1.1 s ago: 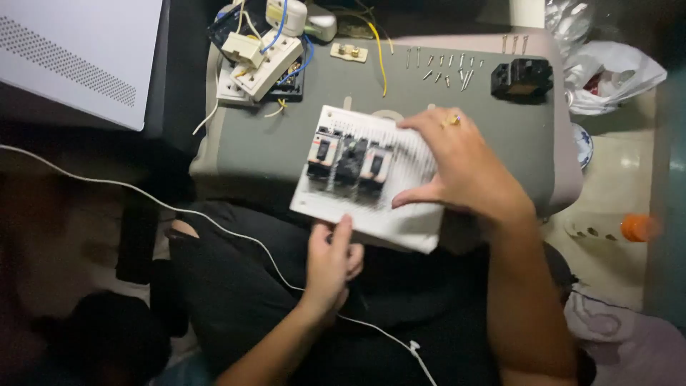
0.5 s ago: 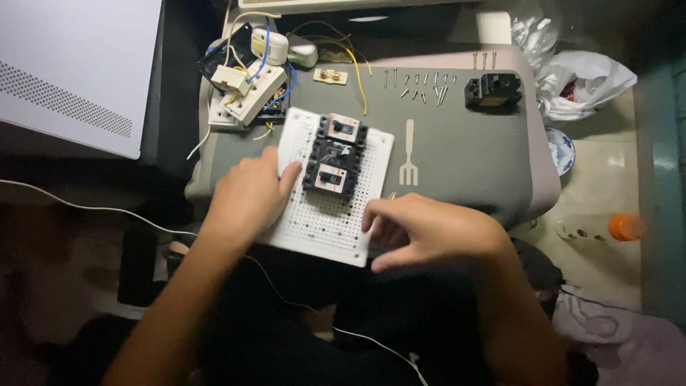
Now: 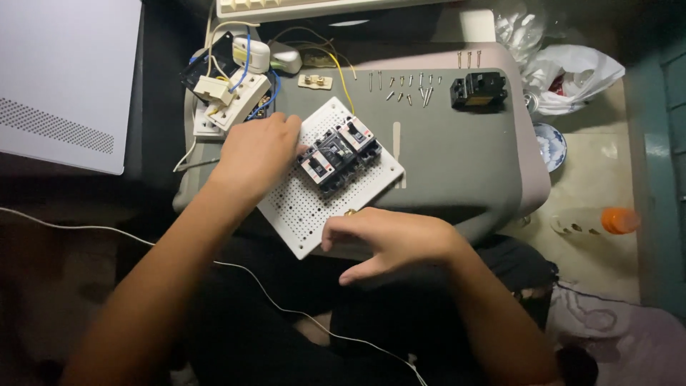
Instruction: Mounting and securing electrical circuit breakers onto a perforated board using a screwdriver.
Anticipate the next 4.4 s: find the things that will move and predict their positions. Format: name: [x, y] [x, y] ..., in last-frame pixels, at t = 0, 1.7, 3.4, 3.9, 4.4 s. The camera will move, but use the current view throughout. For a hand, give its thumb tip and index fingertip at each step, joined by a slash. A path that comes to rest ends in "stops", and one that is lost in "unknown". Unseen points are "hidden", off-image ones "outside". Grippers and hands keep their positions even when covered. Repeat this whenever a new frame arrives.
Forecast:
white perforated board with circuit breakers: [325, 178] [344, 173] hidden hidden [319, 168]
black-handled screwdriver: [209, 161] hidden hidden [225, 216] [267, 191]
long metal screw: [460, 60] hidden [331, 164] [329, 171] [329, 171]
left hand: [300, 143]/[285, 142] [356, 106]/[356, 106] [333, 158]/[327, 158] [192, 177]/[196, 169] [267, 181]/[259, 185]
right hand: [341, 284]/[325, 251] [360, 166]/[362, 129] unknown

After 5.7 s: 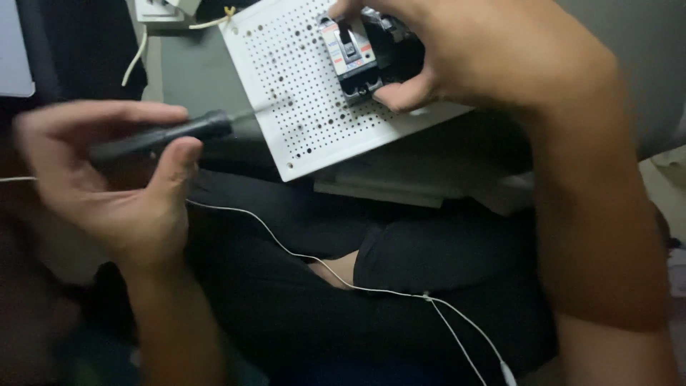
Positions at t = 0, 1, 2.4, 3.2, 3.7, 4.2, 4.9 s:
white perforated board with circuit breakers: hidden [342, 42] [341, 47] [350, 48] stops
black-handled screwdriver: [193, 129] [338, 7] [304, 19] hidden hidden hidden [388, 1]
left hand: [202, 128]/[124, 108] [384, 24]/outside [340, 11]/outside outside/[351, 15] unknown

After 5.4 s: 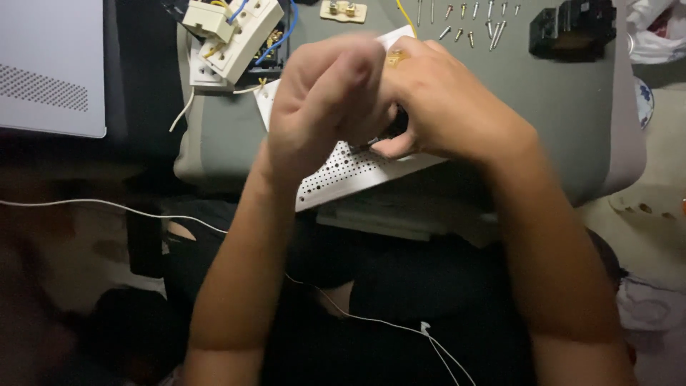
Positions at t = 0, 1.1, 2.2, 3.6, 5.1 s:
white perforated board with circuit breakers: [352, 118] [352, 117] [353, 122] [347, 126] [295, 116]
left hand: [363, 53]/[343, 105] [367, 61]/[375, 112] [395, 59]/[388, 106] [388, 86]/[372, 147] [354, 69]/[339, 140]
right hand: [381, 148]/[390, 119] [379, 145]/[388, 107] [378, 146]/[378, 91] [372, 144]/[379, 116] unknown

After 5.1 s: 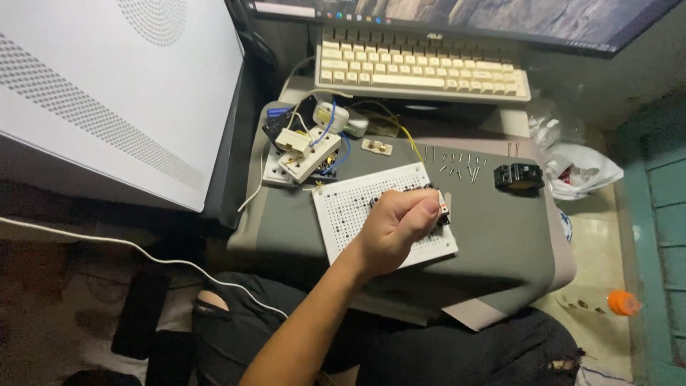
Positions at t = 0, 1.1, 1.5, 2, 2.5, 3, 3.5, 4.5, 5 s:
white perforated board with circuit breakers: [384, 218] [384, 218] [396, 210] [397, 217] [388, 225] [397, 217] stops
left hand: [434, 200]/[416, 237] [435, 186]/[437, 206] [453, 190]/[432, 212] [444, 185]/[441, 216] [464, 189]/[460, 209] [455, 186]/[452, 215] [454, 212]/[427, 239] [457, 192]/[451, 209] [449, 195]/[434, 224]

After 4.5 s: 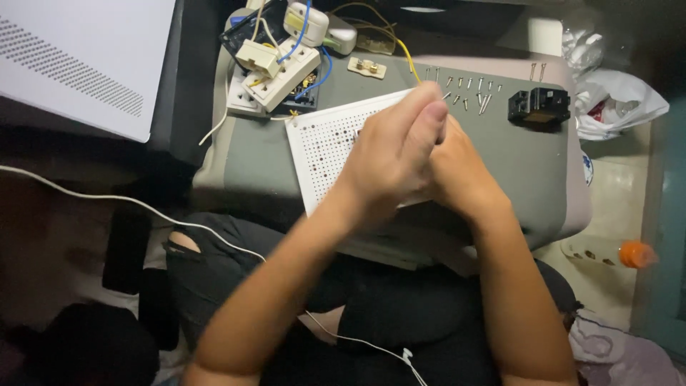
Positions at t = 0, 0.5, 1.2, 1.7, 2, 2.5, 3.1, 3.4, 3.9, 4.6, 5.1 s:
left hand: [435, 110]/[431, 137] [430, 117]/[409, 158] [444, 127]/[406, 156] [449, 137]/[413, 171] [440, 107]/[441, 126] [466, 123]/[419, 168] [429, 135]/[401, 176] [432, 108]/[409, 153] [427, 117]/[404, 168] [421, 125]/[399, 178] [420, 119]/[421, 153]
right hand: [391, 180]/[399, 126] [390, 180]/[399, 135] [392, 176]/[396, 129] [398, 176]/[396, 138] [396, 177]/[410, 143] [393, 179]/[403, 145] [389, 171]/[388, 130] [386, 180]/[408, 150] [382, 178]/[405, 150] [383, 178]/[401, 145] [387, 177]/[405, 144]

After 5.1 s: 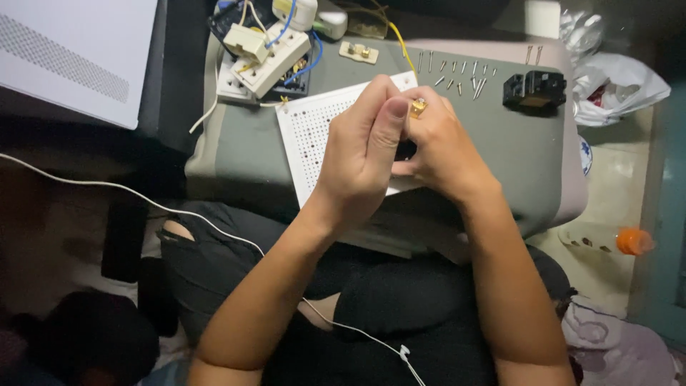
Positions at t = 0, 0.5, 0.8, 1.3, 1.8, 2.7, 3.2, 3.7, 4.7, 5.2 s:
left hand: [398, 102]/[402, 138] [408, 107]/[389, 154] [394, 105]/[394, 133] [444, 119]/[420, 141] [418, 102]/[393, 151] [412, 114]/[381, 167] [408, 103]/[416, 143] [408, 107]/[399, 154] [386, 98]/[388, 138] [421, 96]/[391, 145]
right hand: [379, 167]/[396, 133] [378, 169]/[393, 128] [383, 157]/[383, 122] [386, 147]/[378, 113] [379, 166]/[390, 123] [377, 166]/[388, 132] [380, 165]/[390, 127] [380, 171]/[400, 136] [382, 164]/[393, 133] [373, 166]/[402, 139]

